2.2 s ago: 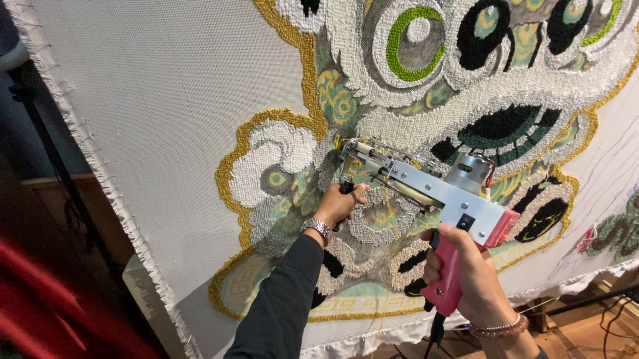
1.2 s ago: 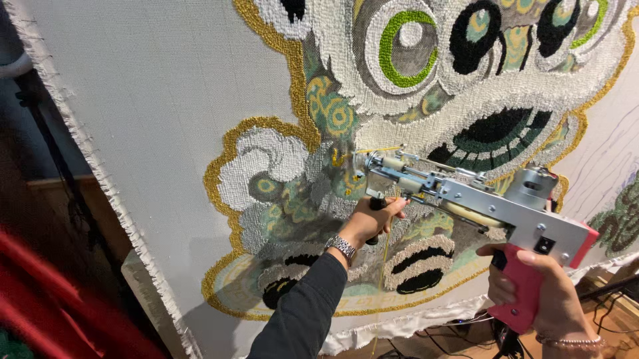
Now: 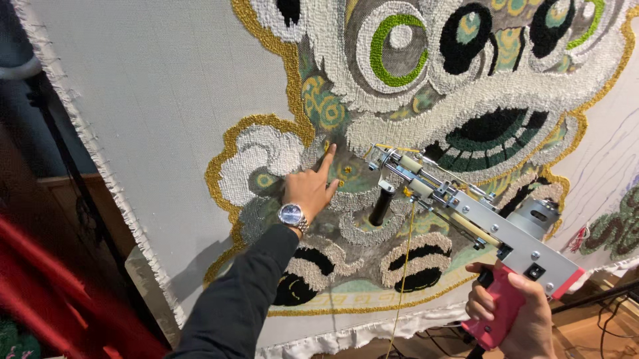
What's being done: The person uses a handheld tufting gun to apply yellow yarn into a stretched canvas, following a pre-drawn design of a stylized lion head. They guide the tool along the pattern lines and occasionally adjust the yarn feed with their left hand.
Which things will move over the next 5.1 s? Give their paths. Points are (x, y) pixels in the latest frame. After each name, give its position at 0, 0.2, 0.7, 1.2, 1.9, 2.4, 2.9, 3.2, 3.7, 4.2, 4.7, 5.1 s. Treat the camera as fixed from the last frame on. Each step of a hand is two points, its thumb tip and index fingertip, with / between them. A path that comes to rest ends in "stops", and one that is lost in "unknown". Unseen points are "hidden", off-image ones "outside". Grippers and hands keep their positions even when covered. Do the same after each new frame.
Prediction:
pink and silver tufting gun: (484, 227) (481, 230) (473, 240) (464, 244) (457, 232) (461, 233) (469, 232) (463, 227) (458, 222) (437, 219) (424, 213) (425, 213)
left hand: (337, 181)/(330, 146) (335, 182)/(326, 142) (334, 187)/(310, 160) (384, 237)/(384, 228) (371, 251)/(372, 247) (376, 248)/(378, 251) (384, 232)/(382, 237) (383, 226)/(381, 233) (379, 224)/(377, 230) (364, 215)/(361, 224) (350, 206)/(341, 219) (347, 204)/(339, 216)
right hand: (514, 277)/(470, 270) (509, 278)/(466, 271) (500, 288)/(459, 282) (496, 290)/(467, 289) (489, 270)/(456, 274) (494, 271)/(462, 273) (493, 272)/(464, 272) (487, 267)/(457, 267) (480, 262)/(451, 263) (447, 252)/(424, 255) (423, 244)/(406, 252) (424, 243)/(408, 254)

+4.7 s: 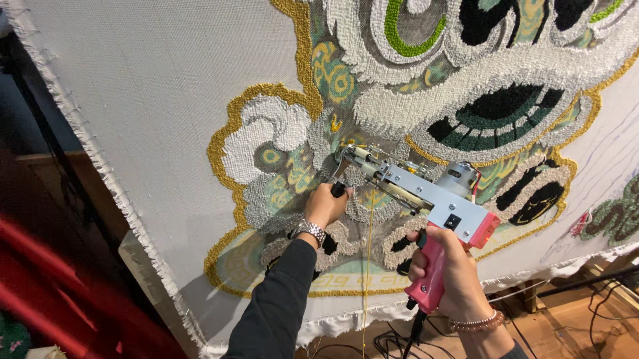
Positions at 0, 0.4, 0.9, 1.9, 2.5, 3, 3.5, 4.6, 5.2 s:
pink and silver tufting gun: (431, 197) (431, 198) (426, 197) (423, 196) (469, 204) (492, 214) (470, 212) (433, 197) (431, 198)
left hand: (352, 189)/(342, 202) (349, 187)/(340, 200) (359, 185)/(347, 200) (362, 182)/(359, 194) (388, 201)/(394, 202) (397, 210)/(396, 212) (382, 219)/(381, 223) (364, 196)/(361, 200) (360, 189)/(357, 196)
right hand: (432, 230)/(413, 239) (433, 230)/(414, 240) (425, 236)/(427, 250) (427, 237)/(432, 224) (490, 247)/(466, 243) (521, 260)/(479, 253) (498, 255)/(462, 251) (440, 233)/(420, 237) (437, 234)/(419, 242)

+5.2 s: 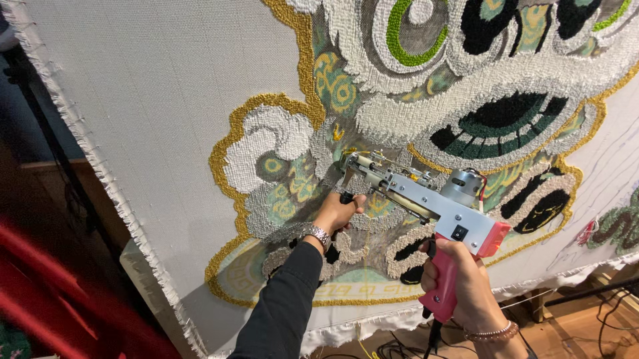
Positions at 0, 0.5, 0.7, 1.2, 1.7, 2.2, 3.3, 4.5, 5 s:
pink and silver tufting gun: (437, 206) (442, 208) (439, 209) (430, 210) (432, 211) (444, 209) (448, 203) (509, 220) (481, 228)
left hand: (365, 197)/(362, 203) (368, 194)/(367, 202) (370, 193)/(370, 196) (371, 190)/(373, 189) (372, 189)/(373, 187) (369, 192)/(369, 193) (369, 187)/(368, 194) (417, 208)/(419, 212) (404, 224)/(405, 228)
right hand: (443, 243)/(425, 251) (443, 246)/(430, 252) (440, 249)/(432, 251) (434, 250)/(438, 248) (437, 250)/(438, 251) (444, 247)/(429, 253) (453, 241)/(433, 247) (547, 268)/(499, 263) (518, 276)/(476, 273)

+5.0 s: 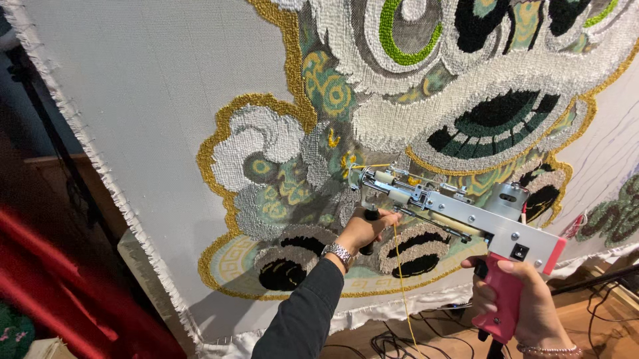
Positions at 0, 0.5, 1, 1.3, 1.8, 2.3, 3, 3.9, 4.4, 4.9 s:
pink and silver tufting gun: (471, 219) (465, 214) (449, 209) (433, 202) (433, 202) (435, 202) (447, 201) (503, 212) (524, 198) (514, 175)
yellow yarn strand: (401, 277) (401, 277) (401, 277) (401, 277) (401, 277) (401, 277) (401, 277) (401, 277) (401, 277) (453, 250)
left hand: (397, 216)/(397, 221) (389, 218)/(390, 221) (377, 211)/(378, 218) (373, 200)/(372, 204) (367, 193)/(367, 199) (368, 191)/(368, 198) (382, 196)/(376, 189) (425, 214)/(417, 210) (432, 210)/(435, 210) (412, 197)/(417, 201)
right hand: (506, 265)/(466, 263) (496, 255)/(457, 259) (468, 245)/(440, 253) (443, 240)/(422, 244) (438, 237)/(421, 245) (440, 237)/(424, 245) (460, 243)/(435, 244) (539, 258)/(502, 259) (609, 228)/(524, 232) (460, 298)/(471, 311)

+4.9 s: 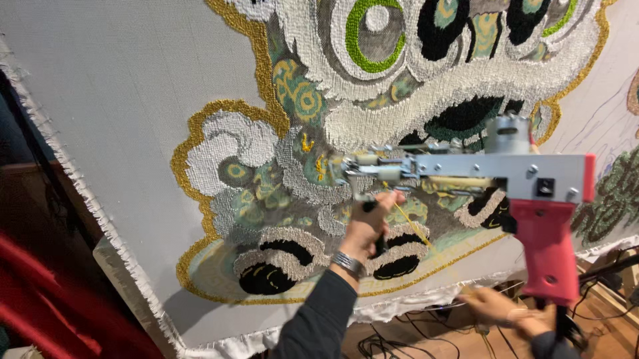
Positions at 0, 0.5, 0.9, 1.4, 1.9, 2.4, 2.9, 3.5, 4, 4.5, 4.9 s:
pink and silver tufting gun: (489, 175) (405, 171) (376, 210) (360, 232) (372, 236) (367, 217) (355, 210) (365, 209) (392, 220) (375, 223) (365, 230)
yellow yarn strand: (434, 249) (517, 266) (501, 77) (500, 114) (516, 143) (451, 135) (478, 168) (488, 165) (535, 185) (499, 187) (494, 191)
yellow yarn ball: hidden outside outside (454, 342) (446, 329) (445, 358) outside stops
left hand: (393, 197)/(399, 201) (337, 198)/(344, 199) (317, 229)/(313, 235) (298, 237)/(301, 236) (310, 244)/(312, 244) (304, 238)/(308, 231) (292, 233)/(296, 230) (303, 231)/(309, 231) (330, 234)/(335, 234) (315, 242)/(319, 239) (306, 245)/(310, 240)
right hand: (445, 298)/(456, 310) (527, 85)/(523, 96) (483, 50)/(479, 60) (501, 95)/(507, 111) (505, 71)/(491, 87) (453, 103)/(445, 118) (472, 149)/(477, 167) (486, 154)/(490, 168) (532, 167)/(529, 178) (496, 173)/(495, 184) (492, 182)/(488, 195)

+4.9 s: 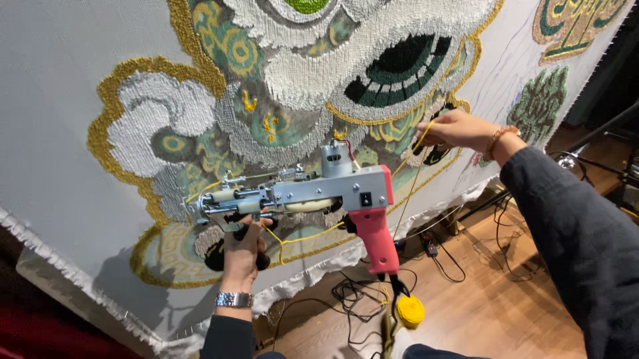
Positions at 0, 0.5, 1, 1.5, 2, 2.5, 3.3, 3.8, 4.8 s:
pink and silver tufting gun: (316, 195) (324, 197) (337, 182) (353, 167) (376, 171) (381, 166) (371, 162) (368, 159) (321, 166)
yellow yarn strand: (423, 135) (415, 147) (330, 268) stops
left hand: (258, 222)/(262, 217) (268, 221)/(273, 214) (275, 210)/(281, 209) (297, 195)/(298, 202) (314, 203)/(320, 208) (320, 193)/(319, 205) (319, 192)/(320, 199) (267, 197)/(312, 187) (286, 209)/(290, 199)
right hand: (421, 128)/(420, 142) (413, 137)/(411, 146) (401, 170)/(387, 161) (393, 169)/(382, 192) (409, 175)/(400, 189) (418, 171)/(401, 188) (440, 146)/(392, 167) (449, 142)/(386, 166) (522, 143)/(445, 117)

